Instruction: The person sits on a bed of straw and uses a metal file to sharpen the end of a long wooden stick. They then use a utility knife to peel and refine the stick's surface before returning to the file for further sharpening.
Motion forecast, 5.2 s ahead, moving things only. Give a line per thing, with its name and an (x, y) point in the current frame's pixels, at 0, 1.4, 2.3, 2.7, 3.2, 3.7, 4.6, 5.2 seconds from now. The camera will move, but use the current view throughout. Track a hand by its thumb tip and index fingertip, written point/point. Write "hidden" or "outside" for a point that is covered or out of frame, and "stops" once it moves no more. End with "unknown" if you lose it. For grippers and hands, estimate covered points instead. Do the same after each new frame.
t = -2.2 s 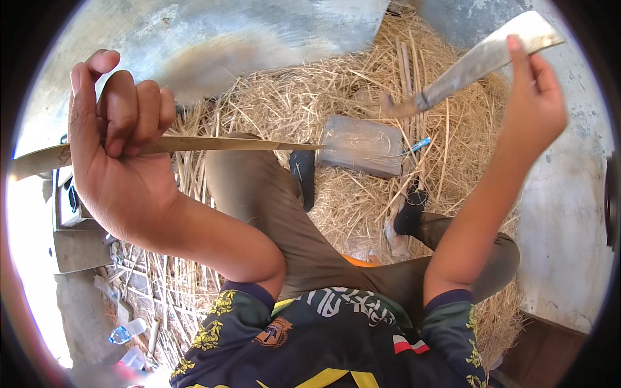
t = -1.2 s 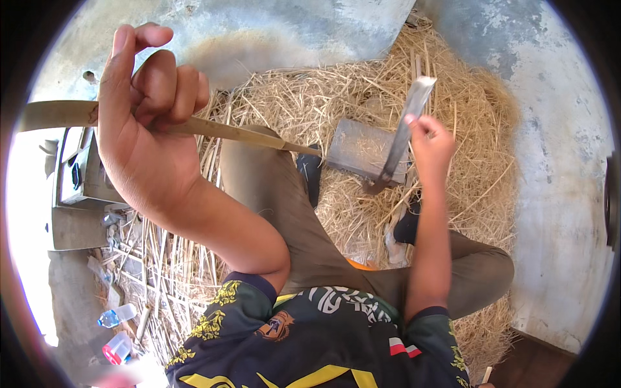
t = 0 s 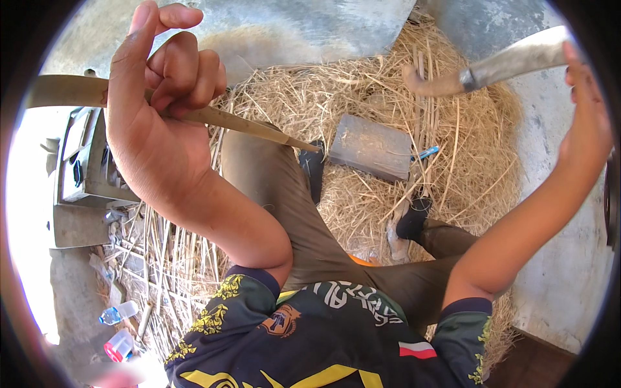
long flat bamboo stick: (209, 115) (204, 118) (206, 129) (209, 122) (203, 121) (193, 130) (389, 16) (470, 67)
machete with curved wooden handle: (497, 67) hidden (483, 125) (510, 69) (408, 127) (486, 101) (441, 159) (509, 134)
left hand: (134, 21)/(183, 18) (136, 32)/(166, 26) (126, 43)/(153, 32) (135, 39)/(164, 32) (143, 28)/(179, 22) (121, 45)/(158, 31) (480, 118)/(448, 81) unknown

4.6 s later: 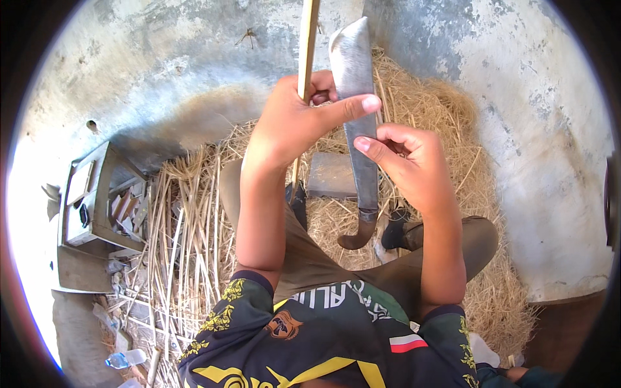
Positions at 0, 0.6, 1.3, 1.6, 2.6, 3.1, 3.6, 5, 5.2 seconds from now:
long flat bamboo stick: (306, 68) (351, 78) (350, 116) (341, 125) (333, 99) (316, 104) (303, 97) (289, 98) (299, 100)
machete with curved wooden handle: (361, 141) (395, 105) (340, 156) (328, 147) (336, 147) (340, 170) (342, 187) (332, 144) (334, 145)
left hand: (370, 104)/(352, 93) (407, 27)/(393, 25) (301, 25)/(311, 70) (269, 41)/(289, 82) (279, 20)/(298, 55) (246, 35)/(272, 66) (235, 26)/(258, 58) (214, 35)/(246, 62) (224, 34)/(256, 60)
right hand: (363, 142)/(366, 149) (373, 201)/(376, 200) (341, 214)/(345, 226) (338, 212)/(342, 222) (329, 196)/(331, 209) (331, 208)/(333, 218) (335, 218)/(336, 225) (332, 199)/(337, 212) (330, 209)/(334, 223)

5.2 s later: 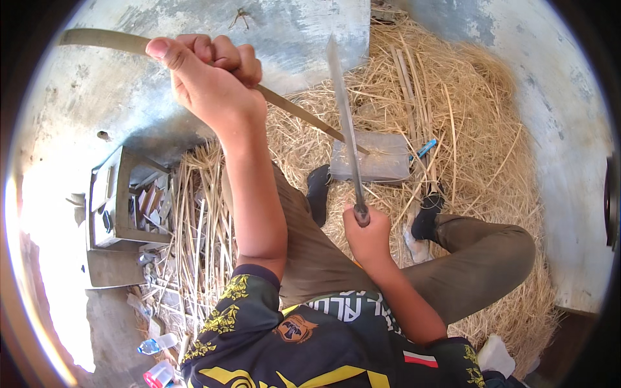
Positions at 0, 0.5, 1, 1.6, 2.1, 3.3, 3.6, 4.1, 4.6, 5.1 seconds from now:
long flat bamboo stick: (270, 96) (274, 101) (264, 96) (263, 101) (272, 106) (264, 102) (271, 107) (281, 106) stops
machete with curved wooden handle: (347, 131) (343, 143) (351, 143) (362, 132) (377, 122) (372, 127) (377, 151) (373, 138) (390, 125) (378, 110)
left hand: (142, 52)/(204, 59) (146, 52)/(214, 50) (150, 58)/(210, 54) (138, 54)/(210, 47) (144, 49)/(227, 45) (146, 59)/(213, 51) (150, 56)/(222, 48) (152, 49)/(225, 48) (153, 46)/(222, 49) (154, 43)/(225, 45)
right hand: (345, 207)/(351, 223) (356, 203)/(363, 220) (357, 205)/(367, 221) (361, 203)/(366, 217) (361, 204)/(368, 221) (364, 208)/(370, 226) (374, 210)/(378, 223) (371, 212)/(376, 227) (370, 205)/(374, 220) (365, 192)/(369, 210)

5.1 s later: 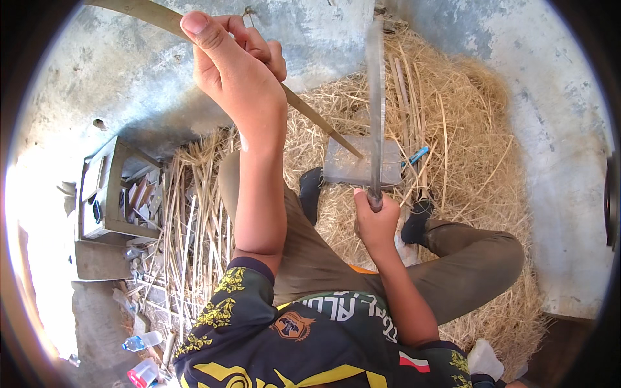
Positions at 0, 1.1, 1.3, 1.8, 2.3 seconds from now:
machete with curved wooden handle: (376, 114) (369, 151) (390, 128) (355, 149) (361, 151)
left hand: (181, 23)/(244, 37) (178, 31)/(238, 42) (184, 24)/(245, 34) (184, 27)/(245, 36) (173, 36)/(238, 39)
right hand: (359, 193)/(362, 211) (369, 208)/(373, 221) (367, 202)/(369, 216) (358, 207)/(363, 221) (366, 207)/(371, 220)

